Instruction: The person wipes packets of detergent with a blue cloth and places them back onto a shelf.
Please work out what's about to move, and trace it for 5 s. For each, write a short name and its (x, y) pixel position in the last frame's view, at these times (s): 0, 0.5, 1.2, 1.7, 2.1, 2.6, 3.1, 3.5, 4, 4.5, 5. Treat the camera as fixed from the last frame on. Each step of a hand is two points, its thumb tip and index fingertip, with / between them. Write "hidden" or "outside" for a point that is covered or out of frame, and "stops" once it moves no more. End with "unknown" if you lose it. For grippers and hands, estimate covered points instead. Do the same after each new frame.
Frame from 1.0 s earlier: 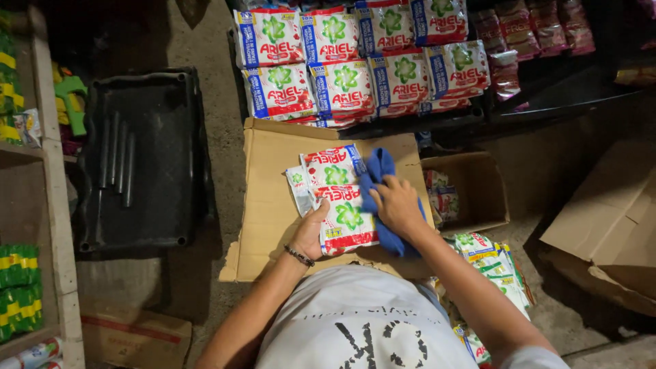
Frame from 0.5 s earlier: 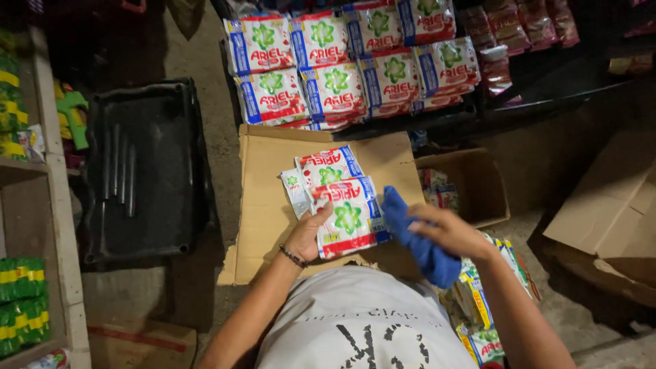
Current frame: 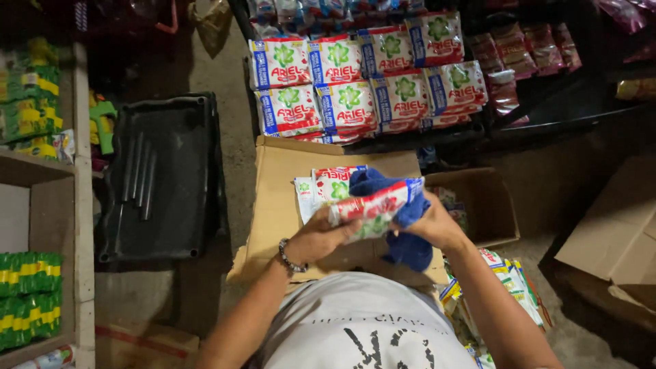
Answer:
blue cloth: (404, 223) (440, 201) (475, 64) (323, 165) (311, 251) (321, 141) (299, 197) (356, 146) (398, 166) (415, 148) (395, 147)
strip of Ariel detergent packets: (367, 209) (375, 199) (336, 196) (334, 213) (333, 187) (325, 201) (325, 174) (312, 183) (321, 181) (333, 170) (341, 206)
left hand: (359, 225)/(364, 214) (310, 282)/(344, 177) (288, 174)/(324, 171) (291, 171)/(320, 166) (285, 173)/(321, 165) (281, 170)/(322, 163) (268, 156)/(305, 152) (258, 172)/(295, 158) (274, 176)/(307, 158) (278, 218)/(314, 180) (316, 208)/(333, 191)
right hand: (393, 232)/(398, 204) (403, 185)/(421, 160) (480, 53)/(509, 49) (313, 210)/(319, 169) (335, 273)/(319, 259) (338, 180)/(327, 147) (319, 237)/(296, 209) (364, 173)/(360, 149) (373, 196)/(365, 136) (377, 152)/(381, 135) (379, 141)/(388, 134)

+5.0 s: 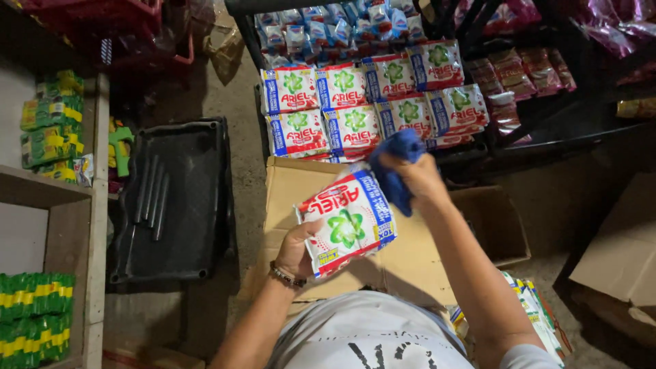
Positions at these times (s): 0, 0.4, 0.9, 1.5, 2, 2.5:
blue cloth: (396, 164) (355, 195) (331, 191) (352, 216) (349, 240) (317, 194)
strip of Ariel detergent packets: (344, 221) (339, 220) (343, 235) (337, 217) (358, 202) (364, 200)
left hand: (320, 224)/(337, 207) (314, 212)/(338, 204) (306, 212)/(335, 205) (297, 204)/(333, 200) (296, 200)/(337, 191) (284, 201)/(327, 179)
right hand: (380, 158)/(388, 151) (351, 215)/(352, 189) (342, 212)/(327, 179) (363, 247)/(338, 219) (358, 273)/(347, 233) (321, 223)/(314, 191)

